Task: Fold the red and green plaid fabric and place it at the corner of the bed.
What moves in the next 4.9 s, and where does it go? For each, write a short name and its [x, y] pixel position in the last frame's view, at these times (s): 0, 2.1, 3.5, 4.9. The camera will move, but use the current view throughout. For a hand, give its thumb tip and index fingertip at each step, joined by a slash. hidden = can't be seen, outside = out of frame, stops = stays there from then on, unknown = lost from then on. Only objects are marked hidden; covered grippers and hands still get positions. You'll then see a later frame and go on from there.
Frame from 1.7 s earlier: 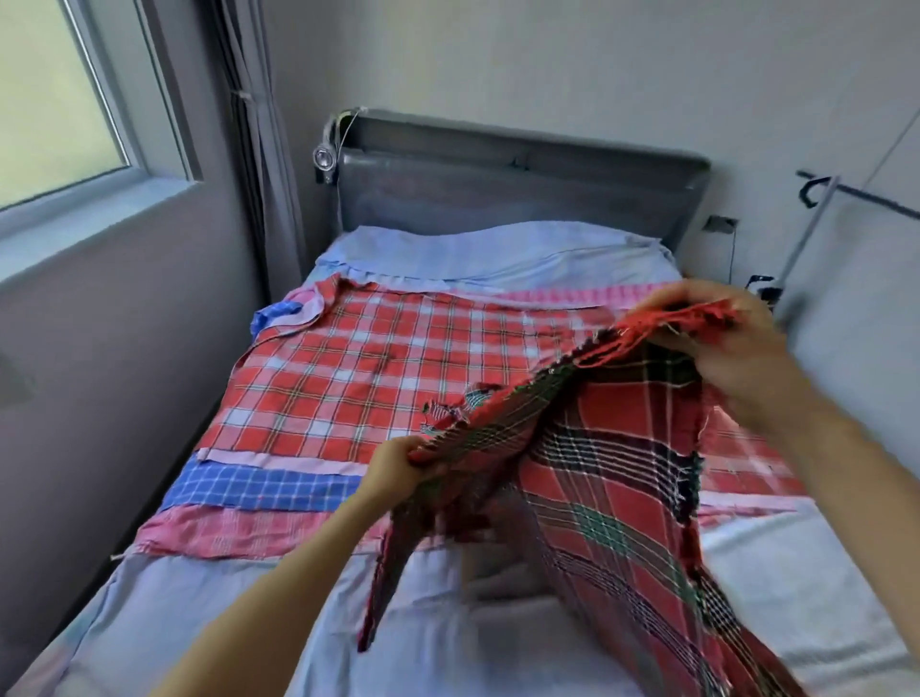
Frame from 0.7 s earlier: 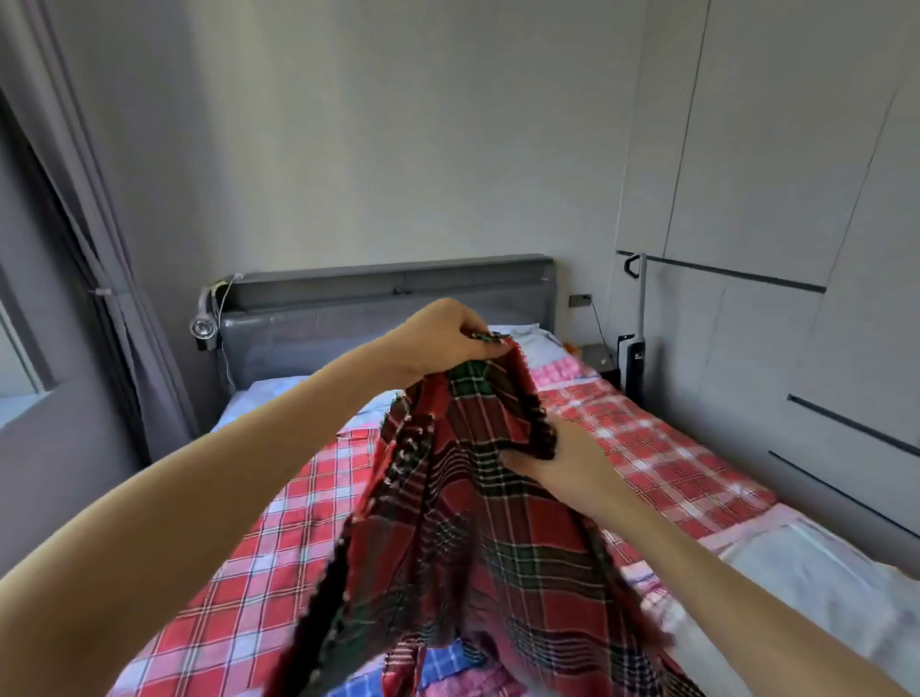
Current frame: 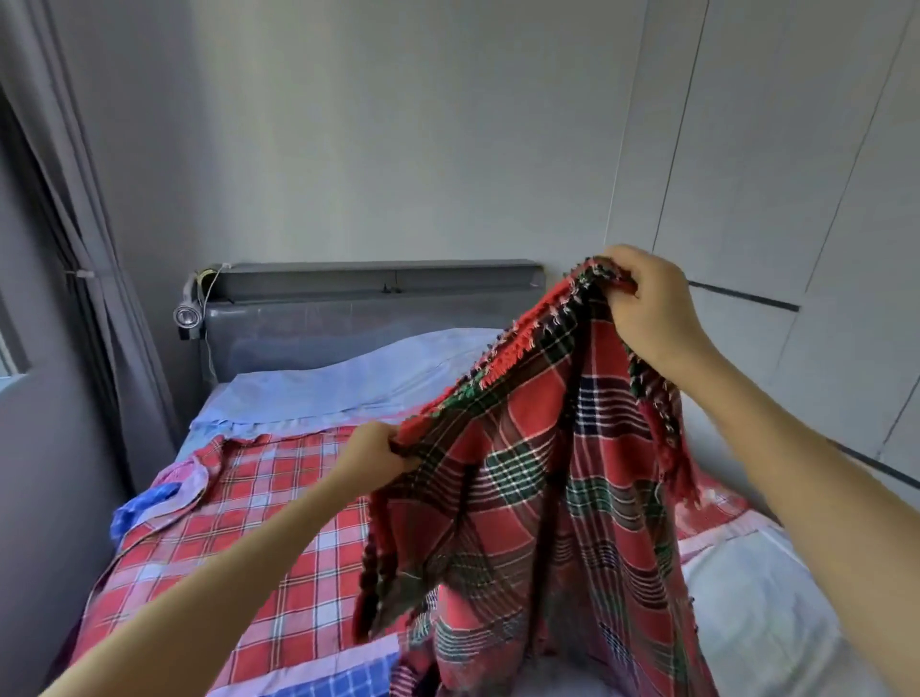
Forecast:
red and green plaid fabric: [546, 481] [398, 554] [449, 696] [477, 634]
left hand: [414, 459]/[397, 461] [129, 661]/[164, 660] outside [533, 637]/[533, 649]
right hand: [599, 280]/[581, 279] [621, 561]/[592, 564] outside outside

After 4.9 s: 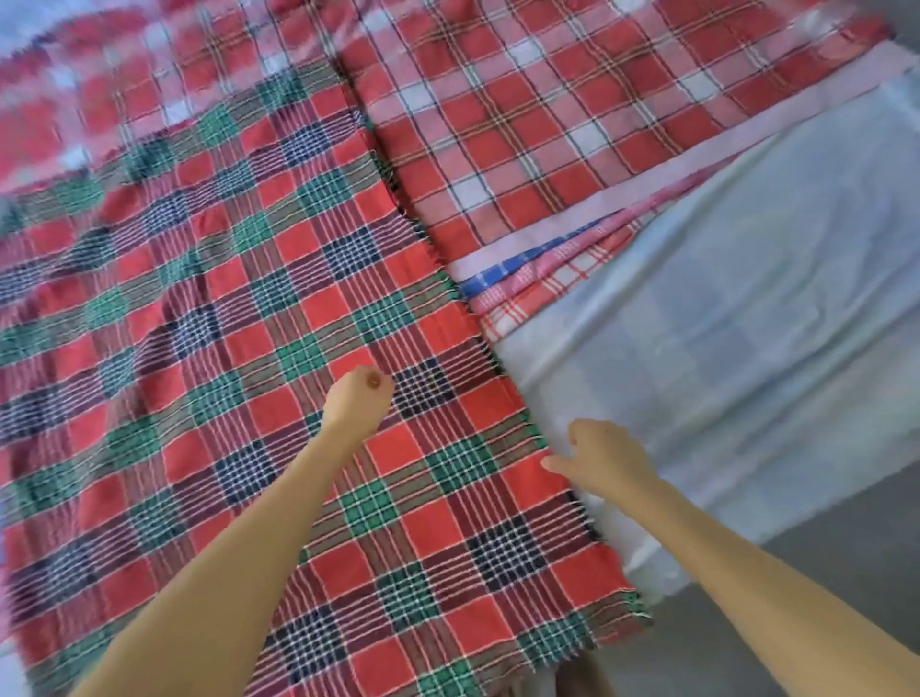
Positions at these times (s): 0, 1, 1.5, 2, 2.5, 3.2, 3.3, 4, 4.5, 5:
red and green plaid fabric: [273, 402] [277, 552] outside outside outside [154, 352] [178, 333] [200, 371] [114, 397] [46, 470]
left hand: [386, 378]/[387, 393] outside unknown
right hand: [540, 455]/[571, 450] [597, 650]/[602, 627] outside outside [608, 329]/[536, 313] [388, 84]/[348, 76] [389, 104]/[358, 104] [429, 345]/[483, 333] [288, 360]/[299, 334] outside

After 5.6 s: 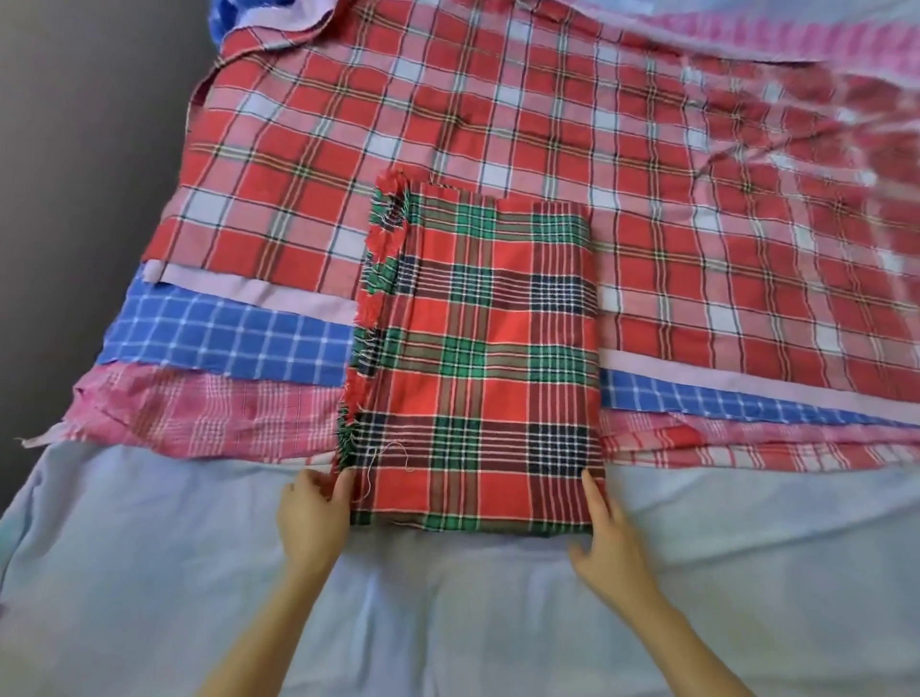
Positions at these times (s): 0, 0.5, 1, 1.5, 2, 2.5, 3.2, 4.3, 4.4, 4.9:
red and green plaid fabric: [474, 359] [492, 385] outside outside [501, 635] [505, 596] outside outside outside hidden
light blue sheet: [489, 611] [489, 611] [489, 611] [489, 611] [489, 611] [489, 611] [489, 611] [308, 536] [307, 529] [358, 499]
left hand: [347, 470]/[334, 489] [345, 476]/[350, 471] outside outside [390, 517]/[369, 518] [381, 489]/[333, 493] outside outside outside unknown
right hand: [574, 546]/[586, 478] [619, 532]/[608, 515] outside [763, 693]/outside [580, 524]/[598, 491] [604, 495]/[635, 481] [484, 690]/[485, 658] outside outside/[112, 694] [251, 432]/[257, 452]

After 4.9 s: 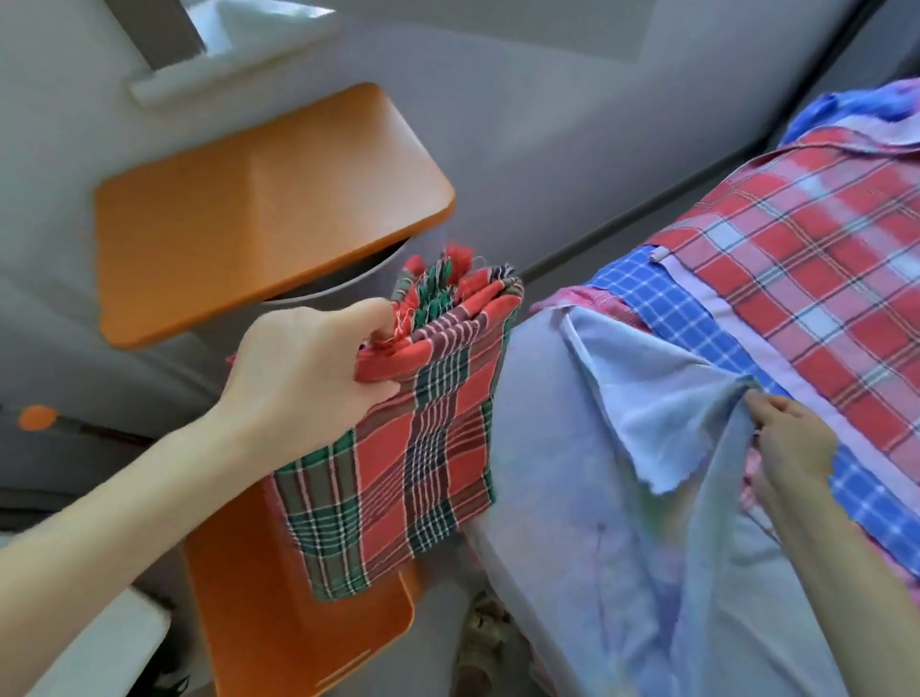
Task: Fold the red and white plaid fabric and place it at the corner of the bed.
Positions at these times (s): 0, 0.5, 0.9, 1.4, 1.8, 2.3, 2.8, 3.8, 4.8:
red and green plaid fabric: [402, 438] [674, 419] [573, 438] [518, 432] [518, 432] hidden hidden hidden hidden
red and white plaid fabric: [819, 273] [819, 273] [819, 273] [819, 273] [819, 273] outside outside hidden hidden
light blue sheet: [719, 496] [822, 508] [769, 476] outside stops
left hand: [403, 378]/[386, 342] [570, 321]/[567, 289] [580, 350]/[551, 370] [575, 283]/[560, 281] [648, 275]/[658, 270] [695, 240]/[710, 240] outside unknown
right hand: [740, 390]/[736, 404] [864, 363]/[870, 369] [832, 356]/[817, 380] [611, 448]/[605, 457] [786, 394]/[823, 377] [779, 409]/[812, 376] outside unknown

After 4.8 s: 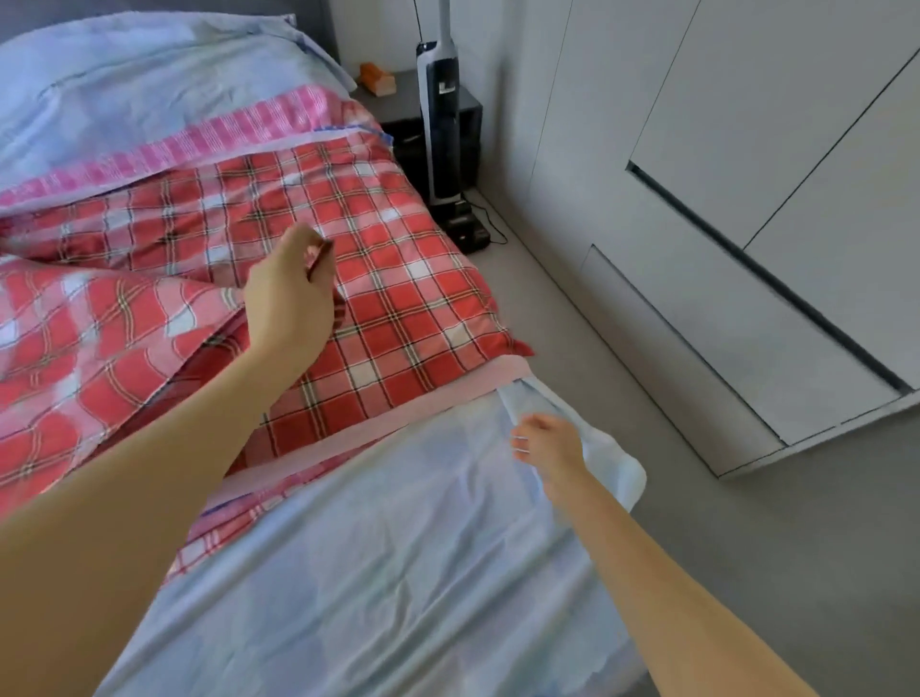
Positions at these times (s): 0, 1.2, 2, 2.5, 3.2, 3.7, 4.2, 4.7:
red and white plaid fabric: [244, 309] [217, 287] outside hidden hidden hidden hidden outside
left hand: [328, 248]/[329, 252] [156, 253]/[153, 250] unknown
right hand: [522, 432]/[519, 431] [436, 206]/[433, 197] unknown

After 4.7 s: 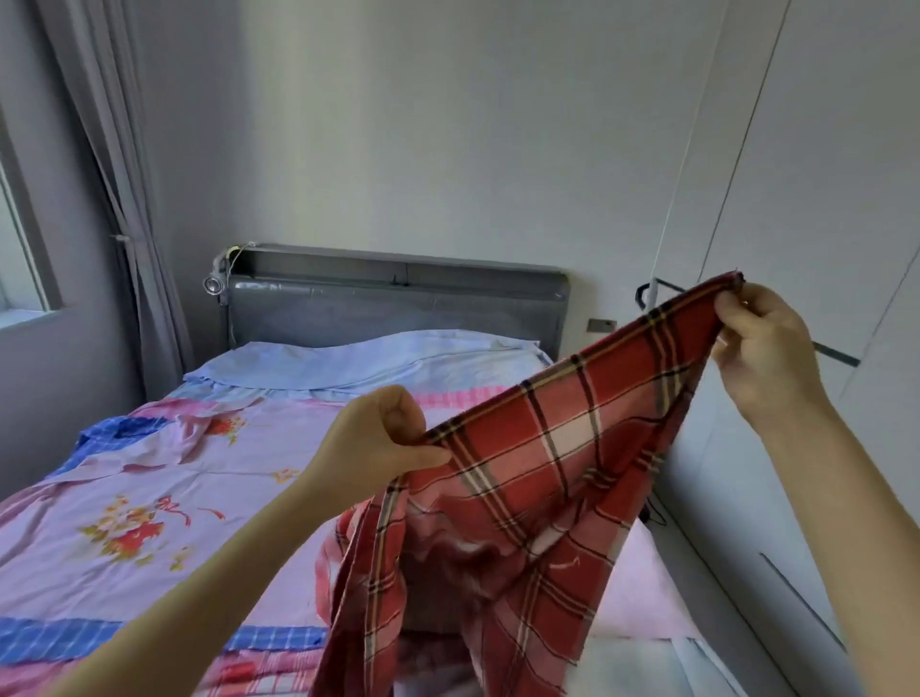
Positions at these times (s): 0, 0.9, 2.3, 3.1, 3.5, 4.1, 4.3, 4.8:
red and white plaid fabric: [517, 510] [437, 608] [427, 675] [425, 565] [420, 519] outside outside outside
left hand: [449, 453]/[419, 436] [430, 479]/[407, 477] outside [284, 445]/[279, 434] [145, 454]/[121, 458] outside outside outside
right hand: [706, 291]/[720, 298] [460, 413]/[467, 420] [602, 470]/[597, 480] [571, 454]/[575, 458] [555, 328]/[568, 330] [643, 384]/[647, 399] [614, 423]/[607, 423] [463, 546]/[488, 546]

